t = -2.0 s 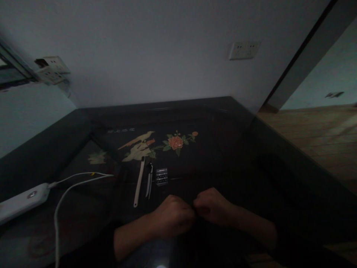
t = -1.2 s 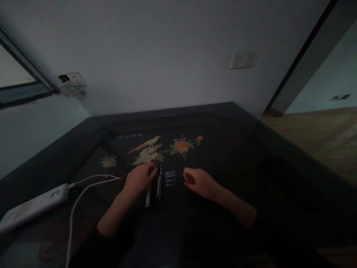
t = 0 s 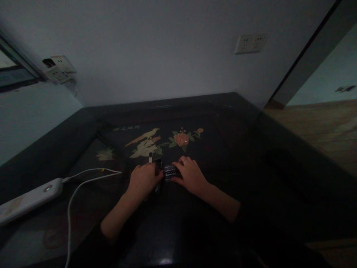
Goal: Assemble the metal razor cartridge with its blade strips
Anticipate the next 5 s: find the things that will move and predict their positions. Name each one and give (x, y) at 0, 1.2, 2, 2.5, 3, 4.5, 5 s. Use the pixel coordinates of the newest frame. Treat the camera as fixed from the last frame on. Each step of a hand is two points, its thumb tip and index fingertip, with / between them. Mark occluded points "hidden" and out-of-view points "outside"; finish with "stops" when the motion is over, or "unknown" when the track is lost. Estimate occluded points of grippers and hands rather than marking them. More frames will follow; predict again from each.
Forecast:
white cleaning brush: (149, 177) (171, 188) (180, 183) (176, 180) stops
metal razor handle: (158, 179) (172, 178) (184, 183) (183, 184) (186, 183) (211, 170) (208, 176)
razor blade cartridge: (158, 161) (176, 161) (189, 165) (187, 168) (192, 167) (203, 158) (197, 172)
clear plastic cartridge cover: (171, 173) (189, 176) (197, 175) (196, 176) (198, 176) (199, 167) (199, 167)
left hand: (161, 171)/(156, 175) (176, 177)/(172, 180) (187, 179)/(184, 183) (186, 181)/(183, 185) (190, 182)/(186, 186) (191, 176)/(172, 185) (198, 185)/(193, 160)
right hand: (171, 179)/(173, 165) (191, 183)/(191, 169) (199, 184)/(198, 170) (201, 183)/(198, 169) (200, 183)/(198, 168) (210, 162)/(206, 172) (205, 171)/(206, 192)

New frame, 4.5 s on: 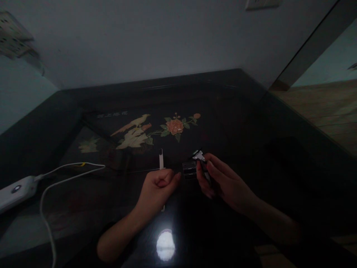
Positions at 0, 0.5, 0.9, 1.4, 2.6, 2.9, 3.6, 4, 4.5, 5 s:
metal razor handle: (205, 170) (202, 177) (201, 178) (201, 180) (202, 178) (200, 173) (212, 168) (210, 171) (211, 172) (212, 176)
razor blade cartridge: (196, 153) (188, 171) (186, 175) (186, 178) (181, 175) (180, 174) (181, 172) (182, 173) (184, 173) (187, 177)
left hand: (182, 175)/(158, 187) (188, 190)/(185, 155) (188, 189)/(190, 166) (189, 191)/(190, 169) (184, 185)/(185, 166) (182, 183)/(184, 165) (183, 179)/(185, 163) (185, 181)/(185, 165) (185, 182)/(186, 166) (189, 186)/(189, 166)
right hand: (205, 161)/(200, 172) (198, 172)/(199, 195) (196, 175)/(195, 199) (195, 177)/(202, 197) (199, 173)/(204, 195) (197, 175)/(194, 176) (205, 155)/(205, 143) (205, 158)/(201, 153) (206, 158)/(203, 151) (190, 195)/(185, 169)

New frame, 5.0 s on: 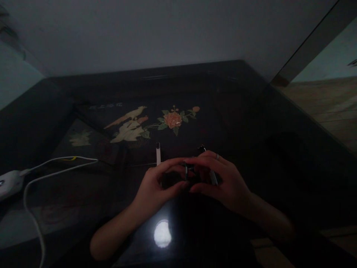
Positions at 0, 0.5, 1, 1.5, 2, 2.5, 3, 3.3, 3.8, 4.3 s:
white cleaning brush: (158, 162) (158, 162) (158, 162) (158, 162) (158, 162) (159, 174) (168, 148) (187, 170) (186, 173) (186, 174)
razor blade cartridge: (186, 172) (187, 171) (187, 171) (186, 173) (187, 172) (188, 168) (208, 149) (221, 154) (220, 159) (219, 160)
left hand: (187, 181)/(188, 161) (191, 182)/(189, 161) (190, 178)/(190, 161) (191, 181)/(187, 162) (180, 167)/(177, 154) (161, 171)/(155, 176) (168, 156)/(172, 159) (188, 179)/(185, 187) (187, 182)/(188, 192) (186, 183)/(189, 190)
right hand: (189, 191)/(184, 164) (187, 182)/(183, 161) (189, 180)/(182, 161) (188, 184)/(183, 165) (188, 181)/(184, 164) (187, 178)/(186, 161) (209, 159)/(201, 143) (227, 160)/(206, 148) (229, 167)/(209, 148) (224, 170)/(206, 147)

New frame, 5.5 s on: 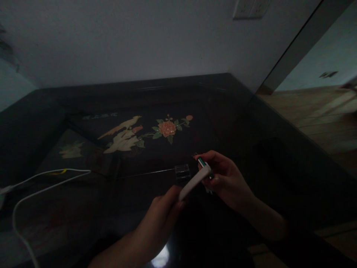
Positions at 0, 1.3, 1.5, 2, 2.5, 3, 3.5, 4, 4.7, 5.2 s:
white cleaning brush: (187, 189) (186, 190) (187, 192) (188, 194) (180, 182) (181, 185) (189, 197) (188, 196) (181, 184) (188, 193)
razor blade cartridge: (205, 167) (205, 172) (205, 173) (201, 171) (204, 175) (204, 176) (202, 170) (201, 171) (204, 175) (202, 169)
left hand: (184, 199)/(186, 208) (185, 199)/(185, 207) (186, 202)/(187, 210) (184, 204)/(186, 210) (182, 194)/(182, 203) (183, 195)/(187, 200) (186, 206)/(186, 211) (187, 204)/(190, 209) (183, 195)/(185, 202) (187, 203)/(190, 208)

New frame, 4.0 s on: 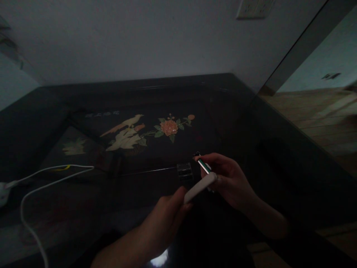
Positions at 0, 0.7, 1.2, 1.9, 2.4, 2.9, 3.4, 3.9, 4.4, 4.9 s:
white cleaning brush: (191, 194) (184, 181) (191, 190) (182, 177) (184, 180) (183, 179) (183, 179) (184, 180) (188, 187) (191, 190)
left hand: (189, 201)/(192, 206) (186, 192)/(188, 199) (190, 200)/(192, 205) (184, 189)/(186, 196) (186, 191)/(187, 199) (185, 189)/(186, 198) (184, 189)/(184, 198) (187, 192)/(187, 200) (188, 197)/(187, 204) (189, 200)/(190, 205)

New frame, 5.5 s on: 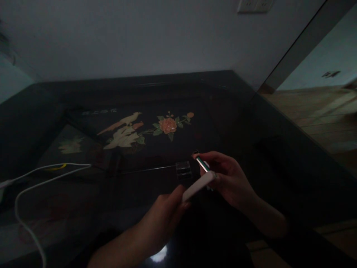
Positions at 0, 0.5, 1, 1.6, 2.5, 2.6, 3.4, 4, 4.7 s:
white cleaning brush: (190, 191) (190, 190) (187, 185) (183, 178) (191, 191) (185, 180) (172, 168) (168, 176) (174, 174)
razor blade cartridge: (204, 165) (204, 165) (205, 167) (207, 169) (204, 166) (207, 170) (210, 159) (206, 160) (188, 175)
left hand: (187, 201)/(188, 207) (188, 201)/(189, 207) (187, 193)/(188, 200) (185, 190)/(188, 194) (188, 201)/(188, 207) (184, 192)/(186, 198) (174, 176)/(177, 184) (174, 172)/(171, 177) (177, 176)/(180, 180)
right hand: (205, 179)/(198, 158) (206, 179)/(199, 158) (206, 180)/(198, 158) (208, 180)/(198, 158) (206, 180)/(198, 158) (207, 182)/(199, 159) (214, 169)/(200, 149) (207, 169)/(197, 150) (184, 190)/(182, 165)

